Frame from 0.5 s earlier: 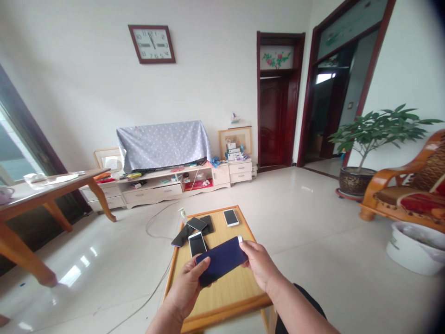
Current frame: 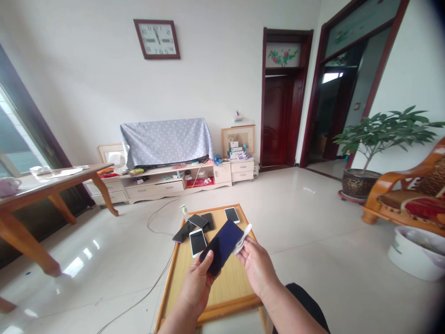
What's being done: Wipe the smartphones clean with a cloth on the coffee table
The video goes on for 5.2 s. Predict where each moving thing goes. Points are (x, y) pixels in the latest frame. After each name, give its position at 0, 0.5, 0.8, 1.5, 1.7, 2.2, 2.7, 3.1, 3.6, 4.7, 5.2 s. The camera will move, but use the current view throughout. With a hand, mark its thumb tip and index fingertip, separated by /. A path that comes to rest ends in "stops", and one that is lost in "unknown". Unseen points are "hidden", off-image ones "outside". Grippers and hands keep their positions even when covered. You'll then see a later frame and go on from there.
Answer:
dark blue smartphone: (222, 247) (226, 245) (225, 251) (228, 254) (227, 255) (226, 258) (216, 263) (214, 263) (220, 275) (230, 216) (232, 212)
small grey-white cloth: (243, 238) (218, 247) (249, 223) (250, 227) (259, 235) (247, 265) (230, 307) (217, 287) (242, 248) (250, 236) (257, 226)
left hand: (212, 253)/(214, 247) (219, 255)/(221, 248) (215, 257)/(217, 250) (217, 257)/(221, 251) (214, 255)/(218, 250) (203, 244)/(212, 248) (205, 252)/(213, 250) (203, 252)/(213, 251) (209, 257)/(217, 257) (242, 216)/(232, 215) unknown
right hand: (241, 241)/(235, 238) (225, 250)/(222, 249) (255, 223)/(252, 223) (251, 226)/(251, 227) (260, 225)/(260, 226) (244, 245)/(241, 249) (227, 278)/(224, 288) (227, 300)/(214, 279) (243, 244)/(238, 241) (251, 224)/(247, 229) (258, 216)/(256, 222)

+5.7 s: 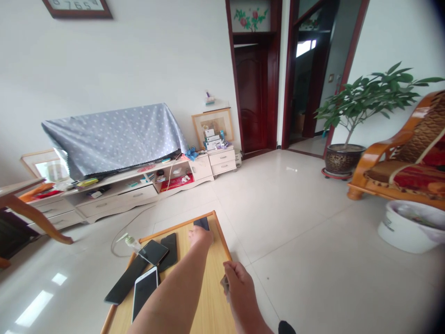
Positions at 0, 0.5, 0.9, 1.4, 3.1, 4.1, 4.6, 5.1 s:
small grey-white cloth: (225, 283) (223, 283) (218, 292) (202, 325) hidden outside outside outside
white smartphone with pale rose back: (145, 294) (145, 294) (145, 294) (151, 291) outside outside outside outside
left hand: (211, 233)/(199, 228) (212, 230)/(199, 228) (208, 238)/(195, 232) (148, 305)/(123, 298) outside outside outside outside
right hand: (227, 264)/(225, 271) (224, 264)/(222, 272) (218, 267)/(218, 278) (198, 294)/(203, 302) outside outside outside outside

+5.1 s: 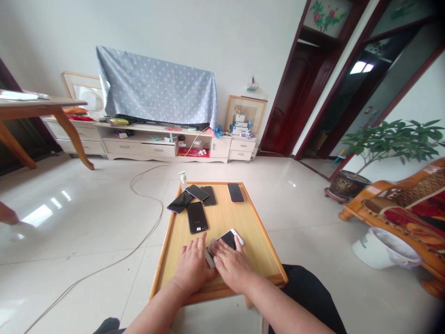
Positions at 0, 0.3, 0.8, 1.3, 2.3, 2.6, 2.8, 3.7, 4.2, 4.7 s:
small grey-white cloth: (212, 247) (217, 238) (211, 252) (220, 255) (224, 230) (234, 218) (235, 220) (234, 234) (228, 227) (226, 227)
white smartphone with pale rose back: (224, 247) (224, 247) (225, 245) (225, 247) (222, 236) (222, 235) (222, 239) (219, 247) stops
left hand: (209, 264)/(207, 235) (208, 263)/(207, 235) (208, 262)/(208, 236) (214, 264)/(212, 248) (212, 244)/(213, 246) (209, 240)/(210, 241) (206, 238)/(210, 241) (211, 263)/(206, 243) (208, 264)/(205, 249) (208, 265)/(205, 248)
right hand: (218, 254)/(211, 244) (217, 250)/(213, 238) (217, 260)/(210, 248) (226, 270)/(220, 253) (231, 238)/(223, 227) (239, 221)/(234, 215) (240, 226)/(234, 221) (235, 231)/(233, 233) (224, 239)/(222, 231) (220, 238)/(219, 230)

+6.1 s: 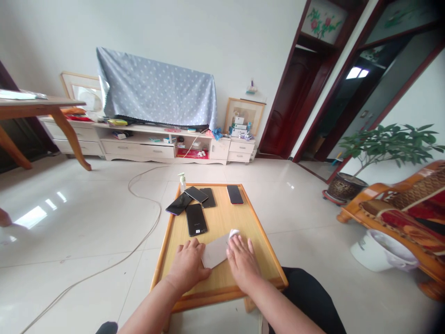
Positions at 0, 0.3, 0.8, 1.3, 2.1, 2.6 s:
small grey-white cloth: (234, 235) (228, 247) (235, 237) (226, 233) (228, 245) (247, 236)
white smartphone with pale rose back: (219, 250) (222, 249) (220, 249) (219, 250) (224, 250) (232, 249)
left hand: (208, 269)/(205, 255) (209, 269)/(206, 255) (209, 269)/(207, 254) (209, 267)/(208, 251) (210, 267)/(209, 251) (221, 264)/(218, 248)
right hand: (227, 253)/(226, 240) (230, 268)/(225, 253) (232, 253)/(229, 243) (221, 248)/(218, 239) (230, 263)/(227, 248) (247, 250)/(245, 239)

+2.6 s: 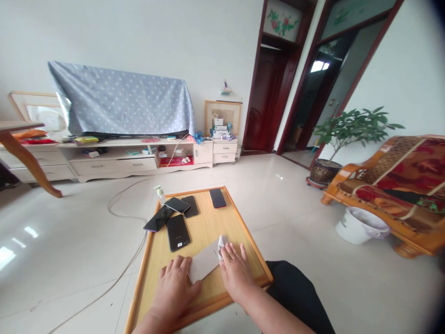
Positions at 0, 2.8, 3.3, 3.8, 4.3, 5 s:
small grey-white cloth: (222, 244) (233, 226) (230, 223) (232, 229) (230, 232) (238, 220)
white smartphone with pale rose back: (207, 261) (222, 242) (233, 239) (237, 232) (232, 230) (230, 230)
left hand: (195, 280)/(192, 263) (210, 258)/(211, 253) (229, 246)/(229, 252) (231, 243)/(232, 252) (226, 240)/(228, 248) (224, 240)/(226, 248)
right hand: (222, 259)/(220, 247) (235, 220)/(232, 227) (236, 225)/(230, 223) (237, 229)/(233, 231) (235, 231)/(233, 234) (239, 221)/(237, 223)

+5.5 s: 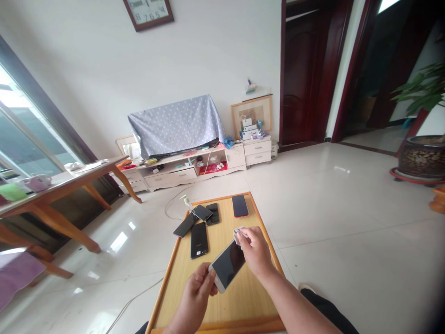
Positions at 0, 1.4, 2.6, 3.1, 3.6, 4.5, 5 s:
small grey-white cloth: (239, 236) (233, 254) (255, 227) (255, 225) (257, 225) (237, 242) (236, 247)
white smartphone with pale rose back: (229, 264) (224, 228) (238, 205) stops
black smartphone with white sticker: (199, 239) (199, 239) (199, 239) (199, 239) (199, 239) (202, 249) (221, 265)
left hand: (218, 270)/(220, 281) (223, 240)/(222, 244) (242, 212)/(238, 212) (242, 208)/(235, 207) (242, 206)/(236, 206) (203, 260)/(193, 245) (214, 289)/(201, 263)
right hand: (241, 233)/(239, 232) (233, 245)/(234, 254) (257, 219)/(257, 230) (257, 218)/(257, 227) (259, 219)/(258, 227) (239, 235)/(241, 246) (236, 245)/(236, 244)

